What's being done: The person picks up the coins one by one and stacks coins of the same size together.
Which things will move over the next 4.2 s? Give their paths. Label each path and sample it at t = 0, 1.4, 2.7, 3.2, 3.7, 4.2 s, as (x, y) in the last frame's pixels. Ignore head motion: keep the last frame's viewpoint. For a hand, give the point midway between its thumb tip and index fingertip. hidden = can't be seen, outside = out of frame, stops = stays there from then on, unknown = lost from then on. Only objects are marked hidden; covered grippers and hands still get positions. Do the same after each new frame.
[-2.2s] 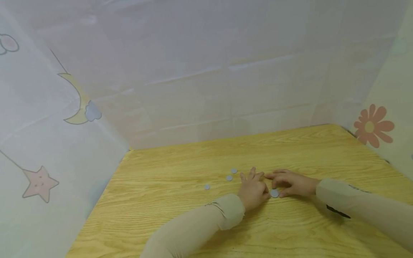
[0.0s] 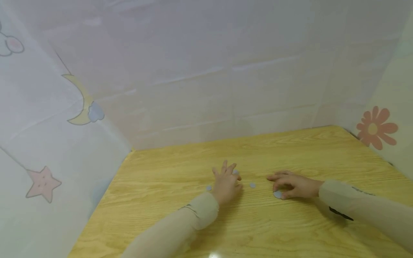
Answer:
large silver coin: (231, 180) (231, 180) (231, 180) (231, 180) (233, 183) (238, 189)
left hand: (246, 185) (236, 181) (235, 182) (235, 183) (237, 187) (242, 193)

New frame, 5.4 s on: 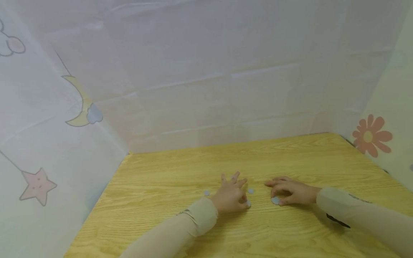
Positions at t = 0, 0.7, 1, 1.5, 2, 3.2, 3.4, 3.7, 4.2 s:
left hand: (252, 206) (253, 207) (255, 207) (256, 205) (248, 205) (236, 195) (235, 194) (234, 193) (234, 183)
right hand: (280, 203) (281, 203) (281, 203) (281, 203) (280, 202) (263, 203) (259, 203) (254, 204) (253, 206)

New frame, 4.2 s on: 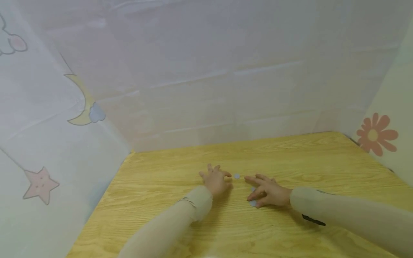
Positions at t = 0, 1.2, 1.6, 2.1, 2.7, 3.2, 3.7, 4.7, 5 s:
large silver coin: (237, 176) (237, 176) (237, 177) (235, 178) (233, 186) (234, 193) (235, 197) (244, 202) (248, 204)
left hand: (236, 182) (242, 177) (242, 179) (240, 181) (237, 189) (237, 196) (238, 200) (248, 206) (252, 208)

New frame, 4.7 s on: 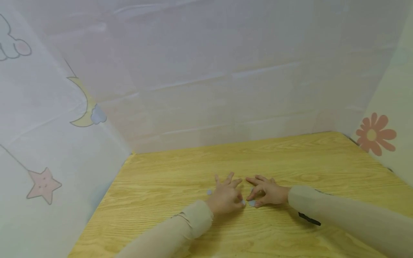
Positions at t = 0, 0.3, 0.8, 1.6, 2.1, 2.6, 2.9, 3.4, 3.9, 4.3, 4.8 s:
large silver coin: (243, 202) (248, 204) (251, 203) stops
left hand: (247, 206) (251, 207) (256, 204) (251, 208) (254, 208) (255, 208) (255, 207) (254, 206) (251, 206) (239, 201) (228, 195)

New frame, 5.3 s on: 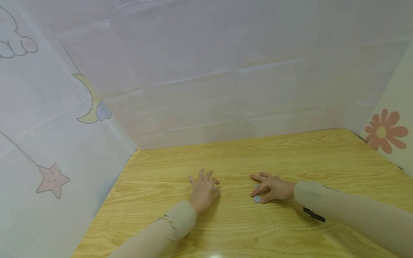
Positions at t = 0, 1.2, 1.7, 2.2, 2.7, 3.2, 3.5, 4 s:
small silver coin: (214, 189) (213, 190) (212, 190) (214, 191) (214, 191) (216, 192) (217, 194) (221, 198)
left hand: (224, 191) (219, 191) (218, 192) (218, 193) (218, 195) (219, 196) (221, 198) (224, 201)

